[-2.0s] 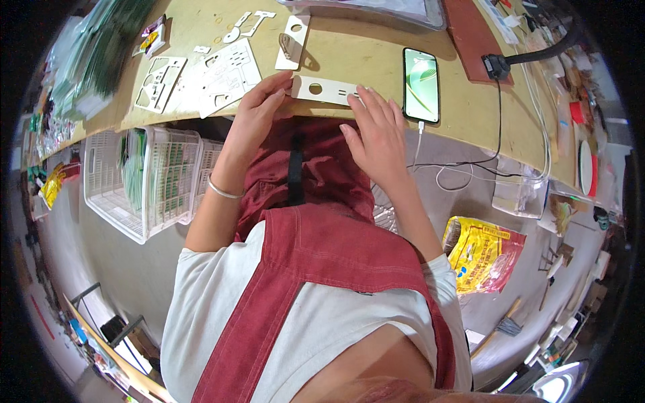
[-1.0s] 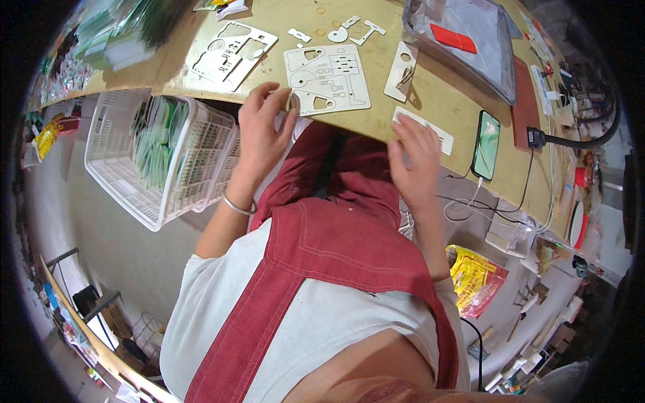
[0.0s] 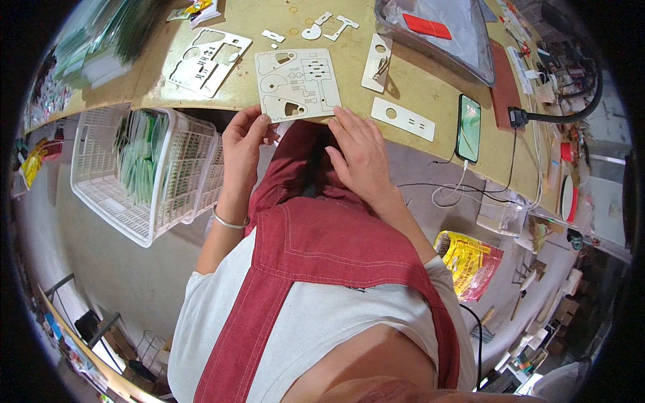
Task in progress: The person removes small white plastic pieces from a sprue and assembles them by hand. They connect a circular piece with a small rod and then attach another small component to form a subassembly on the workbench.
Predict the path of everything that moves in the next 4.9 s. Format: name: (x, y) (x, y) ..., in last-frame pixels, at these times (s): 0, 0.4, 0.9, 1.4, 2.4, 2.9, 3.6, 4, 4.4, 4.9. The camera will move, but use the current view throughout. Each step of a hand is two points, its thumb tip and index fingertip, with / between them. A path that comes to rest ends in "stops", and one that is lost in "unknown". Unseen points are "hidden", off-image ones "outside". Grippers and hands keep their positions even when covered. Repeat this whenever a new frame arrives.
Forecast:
white triangular bracket assembly: (380, 69) (380, 69) (380, 69) (380, 69) (392, 58) (430, 104) (436, 122) (426, 121) stops
left hand: (264, 116)/(268, 109) (264, 114)/(269, 108) (266, 113)/(270, 106) (253, 108)/(253, 102) (367, 109)/(373, 87) (396, 105)/(397, 95) (389, 131)/(397, 121) (387, 133)/(398, 122) stops
right hand: (332, 150)/(334, 123) (333, 147)/(334, 122) (333, 145)/(334, 122) (351, 135)/(359, 111) (408, 46)/(395, 45) (447, 95)/(428, 84) (445, 119)/(431, 104) (435, 119)/(422, 108) (437, 122)/(428, 108) (439, 128)/(430, 113)

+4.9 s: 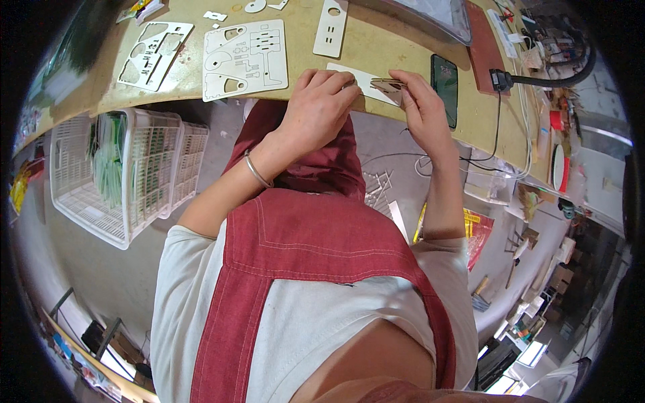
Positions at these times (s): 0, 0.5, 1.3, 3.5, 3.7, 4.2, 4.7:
white sprue sheet with pre-cut parts: (245, 59) (245, 59) (245, 59) (287, 48) (285, 50) (275, 60) (279, 55)
white rectangular plate with hole and slots: (364, 84) (364, 83) (383, 96) stops
white triangular bracket assembly: (387, 88) (387, 89) outside stops
white triangular piece with window: (226, 36) (226, 36) (226, 36) (260, 20) (253, 24) (241, 35) hidden
white round disc piece: (216, 62) (216, 62) (216, 62) (254, 50) (251, 58) (241, 71) (246, 66)
left hand: (345, 106)/(358, 89) (345, 108)/(359, 89) (188, 109)/(183, 91) (219, 44)/(220, 26) (220, 32)/(216, 19) (236, 44)/(236, 30) (230, 26)/(241, 18)
right hand: (407, 91)/(395, 75) (408, 93)/(397, 78) outside (321, 58)/(312, 44) (320, 59)/(311, 44) (309, 67)/(299, 51) (317, 61)/(304, 47)

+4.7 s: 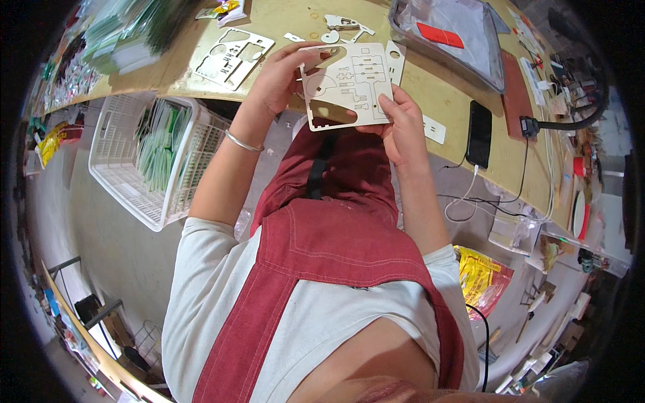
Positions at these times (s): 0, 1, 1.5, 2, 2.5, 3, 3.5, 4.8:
white sprue sheet with pre-cut parts: (347, 86) (358, 91) (362, 88) (363, 95) (358, 98) (359, 96) (358, 100) (377, 94)
white round disc piece: (317, 89) (328, 101) (344, 112) (349, 124) (348, 123) (348, 123) (346, 126) (363, 117)
left hand: (313, 51)/(320, 46) (342, 79)/(338, 59) (345, 83)/(344, 73) (343, 92)/(343, 80) (336, 96)/(340, 84) (337, 93)/(339, 82) (337, 95)/(340, 89) (330, 77)/(331, 65)
right hand: (381, 95)/(371, 82) (384, 102)/(381, 86) (389, 85)/(386, 76) (387, 85)/(384, 74) (384, 83)/(380, 74) (383, 82)/(379, 73) (381, 84)/(377, 75) (404, 88)/(401, 78)

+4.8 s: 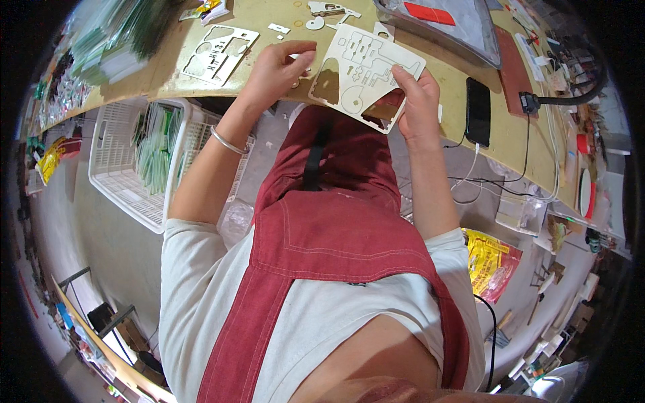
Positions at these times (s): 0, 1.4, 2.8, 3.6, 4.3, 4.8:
white sprue sheet with pre-cut parts: (366, 76) (360, 87) (367, 79) (373, 72) (384, 84) (355, 68)
white round disc piece: (354, 100) (355, 117) (352, 100) (349, 89) (360, 100) (333, 80)
left hand: (316, 63)/(317, 51) (346, 90)/(351, 73) (310, 42)/(317, 50) (345, 85)/(347, 75) (361, 100)/(357, 92) (328, 72)/(320, 56)
right hand: (394, 67)/(390, 58) (386, 70)/(382, 60) (396, 75)/(392, 66) (402, 83)/(401, 71) (412, 102)/(410, 86) (385, 79)/(381, 67)

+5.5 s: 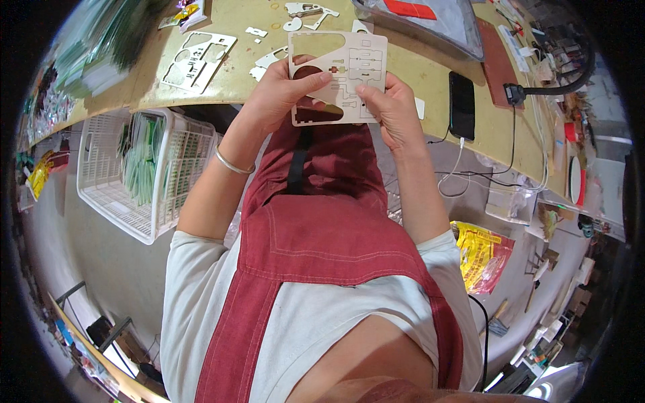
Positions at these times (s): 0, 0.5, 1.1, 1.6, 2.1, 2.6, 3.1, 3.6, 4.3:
white sprue sheet with pre-cut parts: (338, 78) (339, 79) (337, 81) (340, 82) (344, 84) (345, 84) (344, 61) (361, 74) (359, 79)
left hand: (326, 74)/(326, 63) (331, 85)/(330, 68) (326, 83)/(328, 69) (331, 90)/(329, 74) (338, 97)/(337, 74) (339, 95)/(337, 78) (343, 77)/(339, 69) (325, 73)/(336, 69) (346, 83)/(345, 75)
right hand: (358, 88)/(356, 75) (359, 91)/(358, 78) (362, 99)/(359, 80) (354, 99)/(361, 82) (352, 97)/(368, 82) (354, 95)/(371, 82) (384, 78)/(411, 62) (377, 86)/(386, 64) (366, 86)/(389, 70)

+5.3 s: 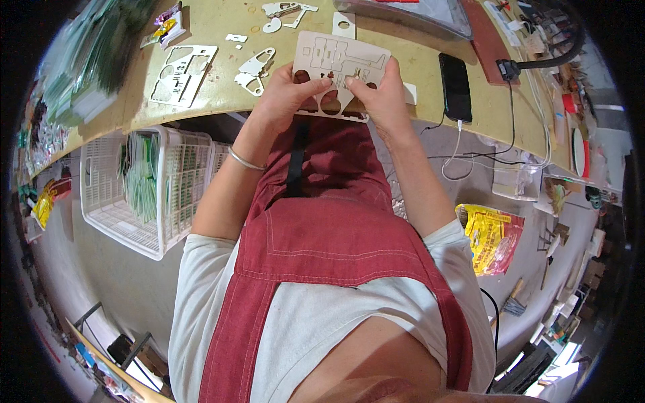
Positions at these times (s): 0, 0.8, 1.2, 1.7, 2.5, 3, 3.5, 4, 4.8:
right hand: (348, 80)/(367, 60) (352, 82)/(367, 58) (350, 82)/(366, 60) (350, 79)/(366, 61) (362, 79)/(399, 58) (350, 74)/(372, 54) (348, 75)/(368, 51) (347, 77)/(369, 52) (347, 76)/(365, 56)

